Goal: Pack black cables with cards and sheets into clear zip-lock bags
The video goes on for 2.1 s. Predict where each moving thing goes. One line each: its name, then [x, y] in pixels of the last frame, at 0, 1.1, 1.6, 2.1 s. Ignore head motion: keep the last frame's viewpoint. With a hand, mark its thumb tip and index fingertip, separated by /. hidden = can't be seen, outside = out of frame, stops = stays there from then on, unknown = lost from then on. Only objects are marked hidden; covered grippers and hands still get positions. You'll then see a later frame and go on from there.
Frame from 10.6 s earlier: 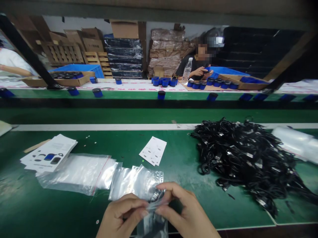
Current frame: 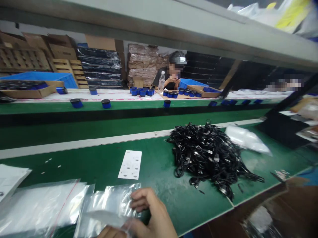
clear zip-lock bag: [110, 220] hidden hidden [103, 220]
coiled black cable: hidden [131, 211] [131, 209] [122, 215]
right hand: [128, 228]/[126, 208] [137, 214]/[127, 214] [144, 214]/[136, 217] [130, 212]/[124, 215]

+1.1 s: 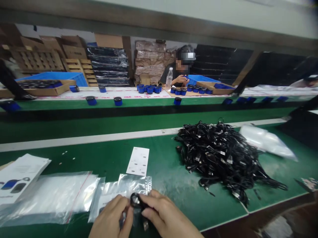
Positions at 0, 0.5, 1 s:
coiled black cable: [139, 206] [140, 204] [131, 208]
right hand: [145, 209]/[135, 208] [152, 209]/[144, 211] [138, 206]/[133, 209]

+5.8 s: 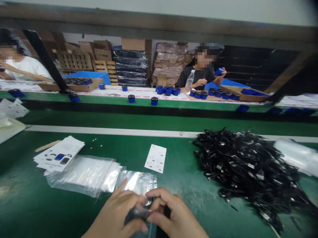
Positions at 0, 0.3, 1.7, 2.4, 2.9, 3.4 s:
clear zip-lock bag: [141, 218] [143, 216] [139, 219] [135, 201] [132, 190] [130, 175]
white printed instruction card: [156, 159] [156, 159] [156, 159] [155, 157] [156, 156] [136, 203]
left hand: [143, 227]/[144, 214] [146, 200]/[142, 210] unknown
right hand: [151, 216]/[146, 197] [154, 219]/[152, 223] [150, 215]/[138, 211] [159, 175]/[152, 162] [163, 163]/[159, 167] [145, 207]/[142, 211]

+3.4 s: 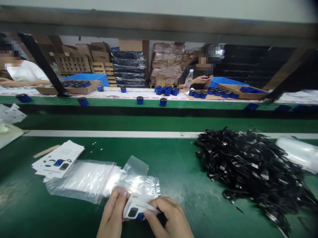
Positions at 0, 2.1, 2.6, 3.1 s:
clear zip-lock bag: [132, 178] [138, 207] [139, 202] [141, 196]
white printed instruction card: [139, 209] [138, 209] [139, 203] [139, 197]
right hand: [148, 212]/[146, 216] [150, 217]/[145, 211] [202, 160]/[202, 161] [168, 185]/[172, 184]

